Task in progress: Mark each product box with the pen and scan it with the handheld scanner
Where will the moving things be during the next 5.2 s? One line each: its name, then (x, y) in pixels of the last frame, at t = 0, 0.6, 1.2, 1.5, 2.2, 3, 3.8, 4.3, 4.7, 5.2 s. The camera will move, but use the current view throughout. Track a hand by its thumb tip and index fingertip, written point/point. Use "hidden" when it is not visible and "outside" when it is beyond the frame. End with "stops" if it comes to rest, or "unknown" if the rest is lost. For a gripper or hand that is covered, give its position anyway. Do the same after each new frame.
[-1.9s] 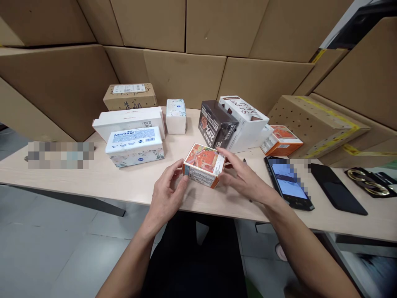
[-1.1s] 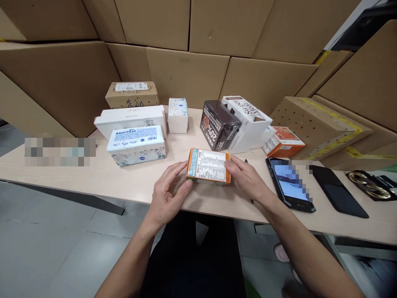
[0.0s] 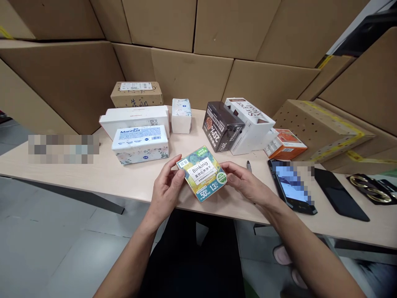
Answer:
black and clear pen: (250, 169) (250, 169) (249, 183) (269, 169) (241, 153) (240, 151) (240, 150) (261, 148) (244, 174) (244, 174)
left hand: (183, 170)/(182, 156) (206, 199)/(182, 150) (207, 196)/(185, 151) (207, 195)/(195, 156) (205, 190)/(206, 173) stops
right hand: (224, 178)/(213, 171) (219, 187)/(212, 175) (241, 172)/(236, 167) (264, 155)/(259, 151) (217, 153)/(217, 151) (213, 159)/(215, 166) (213, 160)/(214, 168) (233, 151)/(231, 157) (238, 182)/(240, 175) (252, 173)/(260, 173)

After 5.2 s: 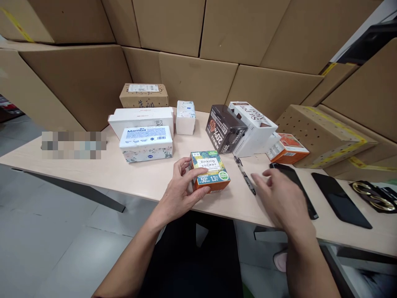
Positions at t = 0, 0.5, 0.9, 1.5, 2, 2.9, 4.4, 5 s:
rugged black handheld scanner: (295, 187) (291, 189) (288, 188) (258, 176) (232, 172) (228, 172) (228, 174) (229, 175)
left hand: (208, 188)/(208, 172) (207, 188)/(207, 172) (206, 188)/(207, 172) (206, 188)/(207, 171) (206, 187)/(209, 170) (211, 188)/(202, 155) (210, 188)/(208, 160) (209, 189)/(207, 160)
right hand: (254, 176)/(262, 176) (274, 196)/(301, 188) (278, 194)/(300, 185) (243, 194)/(274, 176) (224, 192)/(243, 175) (222, 192)/(238, 177) stops

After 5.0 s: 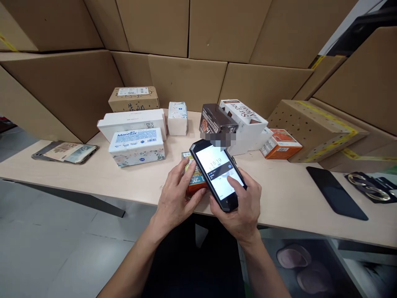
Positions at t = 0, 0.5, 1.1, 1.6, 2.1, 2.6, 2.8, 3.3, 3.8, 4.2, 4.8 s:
small colorful Binking box: (196, 173) (196, 173) (200, 172) (200, 172) (198, 171) (196, 169) (195, 168) (201, 163) (203, 150) (201, 144) (196, 135)
rugged black handheld scanner: (218, 175) (218, 176) (256, 183) (266, 189) (259, 187) stops
white and blue Manhua tissue pack: (137, 147) (137, 147) (137, 147) (137, 147) (137, 147) (137, 147) (137, 147) (137, 147) (137, 147) (137, 145) (160, 159)
left hand: (202, 189)/(196, 161) (201, 188)/(195, 161) (201, 190)/(195, 162) (198, 190)/(196, 164) (193, 193)/(195, 163) (185, 192)/(191, 163) (181, 190)/(187, 164) (184, 187)/(192, 167) (176, 179)/(181, 163) (162, 150)/(151, 136) (157, 169)/(155, 158)
right hand: (213, 192)/(227, 178) (213, 192)/(228, 178) (242, 195)/(266, 184) (258, 196)/(273, 188) (223, 197)/(238, 173) (186, 191)/(205, 167) (188, 182)/(203, 163) (198, 177)/(206, 155) (193, 168)/(196, 167) (189, 174)/(192, 152) (181, 177)/(181, 155)

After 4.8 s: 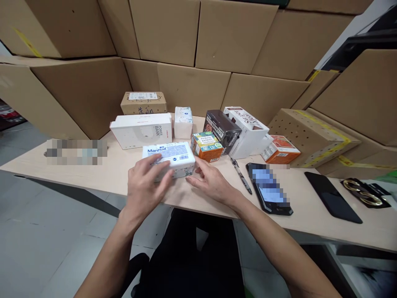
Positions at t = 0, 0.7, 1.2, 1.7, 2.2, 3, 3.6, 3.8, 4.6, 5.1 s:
black and clear pen: (241, 175) hidden hidden hidden hidden hidden hidden (237, 170) (248, 157) (243, 165)
white and blue Manhua tissue pack: (169, 160) (200, 169) (200, 161) (201, 162) (203, 164) (202, 171) (204, 169) (203, 171) (199, 167) (198, 167)
left hand: (167, 168)/(164, 158) (186, 171)/(177, 154) (183, 164)/(177, 147) (174, 166)/(172, 153) (176, 164)/(177, 152) (178, 172)/(181, 170) (180, 170)/(179, 160) (180, 170)/(179, 161) (201, 185)/(206, 175) (203, 184)/(206, 174)
right hand: (188, 176)/(188, 156) (222, 156)/(222, 171) (223, 156)/(215, 151) (223, 158)/(224, 152) (221, 160)/(220, 150) (224, 160)/(223, 157) (232, 159)/(228, 152) (239, 164)/(240, 168) (233, 151)/(227, 151) (215, 161)/(215, 167)

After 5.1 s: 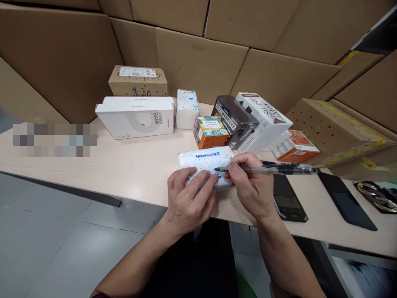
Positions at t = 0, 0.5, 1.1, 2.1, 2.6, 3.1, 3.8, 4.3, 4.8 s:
black and clear pen: (265, 170) (264, 169) (292, 174) (239, 182) stops
rugged black handheld scanner: (287, 197) (287, 197) (287, 197) (275, 183) (283, 185) (256, 183) (246, 189) stops
left hand: (211, 187)/(216, 176) (210, 187)/(216, 177) (208, 186)/(216, 176) (205, 184)/(215, 173) (212, 181)/(224, 171) (211, 181)/(221, 169) (213, 182)/(219, 161) (212, 183)/(219, 161) (209, 183)/(224, 166)
right hand: (229, 163)/(228, 169) (228, 163)/(229, 170) (254, 158)/(250, 158) (261, 189)/(282, 171) (274, 191)/(288, 176) (281, 187)/(243, 170) (267, 194)/(248, 184) stops

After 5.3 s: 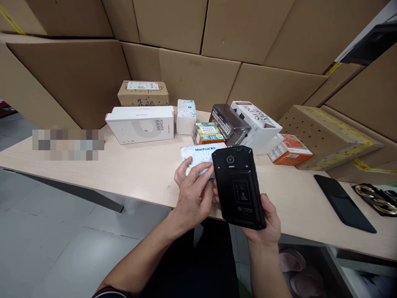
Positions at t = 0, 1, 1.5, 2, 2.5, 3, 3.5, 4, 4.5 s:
black and clear pen: (233, 182) (233, 182) (233, 182) (233, 182) (233, 182) (233, 182) (234, 179) (248, 174) (253, 177)
rugged black handheld scanner: (239, 188) (239, 189) (239, 190) (282, 192) (282, 190) stops
left hand: (207, 182)/(219, 167) (205, 181)/(218, 169) (206, 181)/(217, 170) (204, 182)/(217, 174) (204, 183)/(217, 176) (205, 183)/(217, 177) (204, 184)/(216, 177) (203, 177)/(198, 152) (200, 180)/(197, 158)
right hand: (260, 191)/(238, 186) (258, 192)/(238, 186) (258, 192)/(237, 185) (300, 194)/(271, 181) unknown

